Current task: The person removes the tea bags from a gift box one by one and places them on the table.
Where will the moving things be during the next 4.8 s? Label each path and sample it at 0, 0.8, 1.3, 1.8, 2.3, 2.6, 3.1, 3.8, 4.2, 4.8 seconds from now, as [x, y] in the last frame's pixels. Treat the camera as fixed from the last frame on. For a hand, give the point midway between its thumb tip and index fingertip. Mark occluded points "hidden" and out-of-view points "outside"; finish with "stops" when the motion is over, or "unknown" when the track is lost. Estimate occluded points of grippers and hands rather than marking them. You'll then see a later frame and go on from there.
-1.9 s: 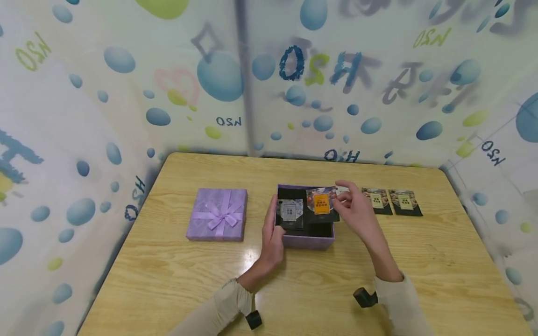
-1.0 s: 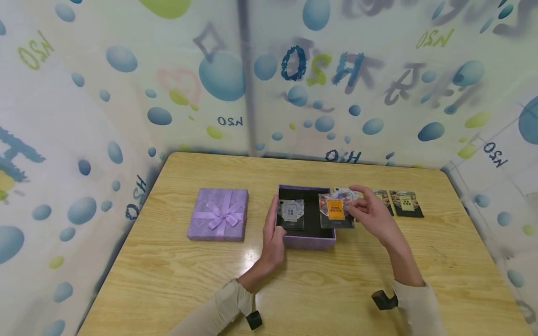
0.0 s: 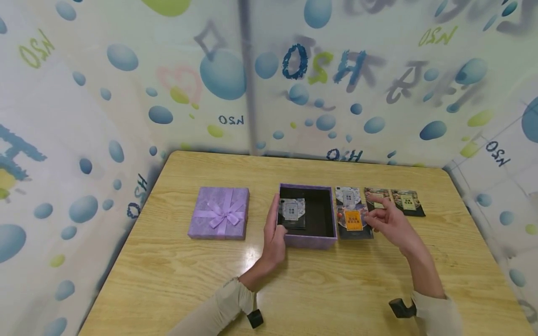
right hand: [363, 207] [362, 219] [364, 221] [362, 222] [363, 223] [363, 222] [355, 215] [328, 202] [305, 203] [294, 208]

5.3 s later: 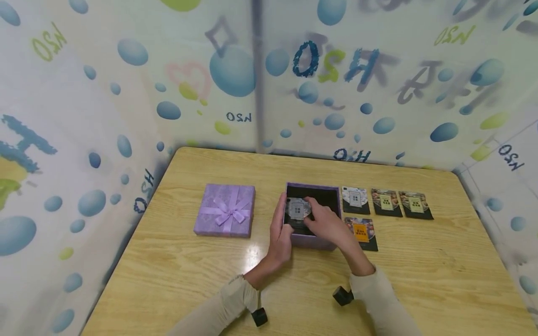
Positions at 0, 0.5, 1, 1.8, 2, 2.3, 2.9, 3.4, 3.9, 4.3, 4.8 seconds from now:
tea bag with white label: [298, 212] [298, 211] [299, 210] [298, 208] [298, 208] [299, 208] [299, 206] [301, 206] [303, 203] [305, 202] [311, 200]
right hand: [299, 208] [299, 208] [303, 204] [299, 201] [298, 202] [300, 201] [300, 200] [302, 198] [306, 194] [310, 193] [317, 191]

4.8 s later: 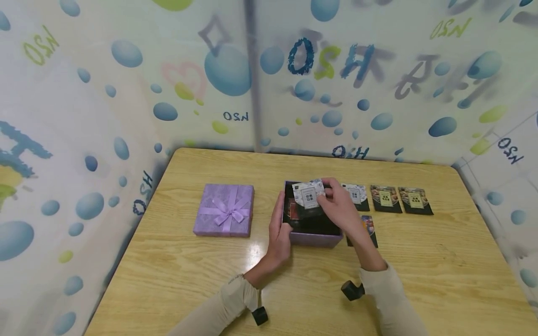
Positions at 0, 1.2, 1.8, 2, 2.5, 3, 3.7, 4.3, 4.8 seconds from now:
tea bag with white label: [309, 198] [328, 200] [339, 202] [343, 203] [350, 204] [368, 202] [401, 222] [402, 233] [401, 232]
right hand: [315, 189] [334, 189] [346, 191] [350, 193] [357, 195] [374, 194] [403, 217] [406, 234] [409, 239]

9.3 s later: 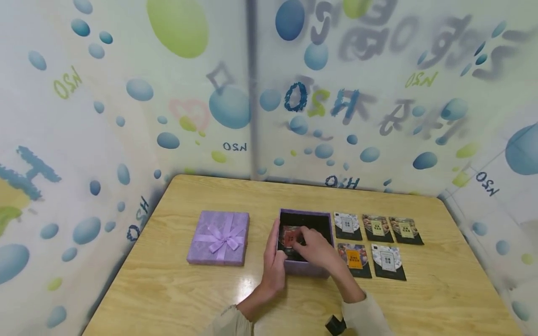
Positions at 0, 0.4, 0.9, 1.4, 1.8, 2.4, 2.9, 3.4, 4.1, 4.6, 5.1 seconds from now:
tea bag with red label: [291, 239] [291, 237] [291, 234] [290, 237] [291, 235] [292, 235] [297, 232] [303, 229] [314, 227] [325, 226] [334, 228]
right hand: [289, 241] [288, 240] [286, 236] [287, 235] [290, 233] [295, 225] [302, 220] [309, 216] [320, 213] [331, 213] [340, 215]

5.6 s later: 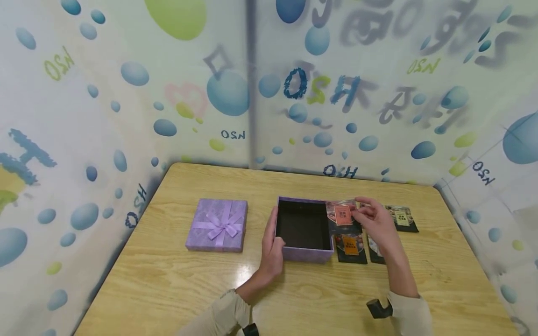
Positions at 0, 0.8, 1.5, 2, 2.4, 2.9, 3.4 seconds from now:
tea bag with red label: [343, 217] [377, 222] [407, 234] [417, 249] stops
right hand: [350, 204] [384, 212] [414, 226] [423, 243] [428, 245] stops

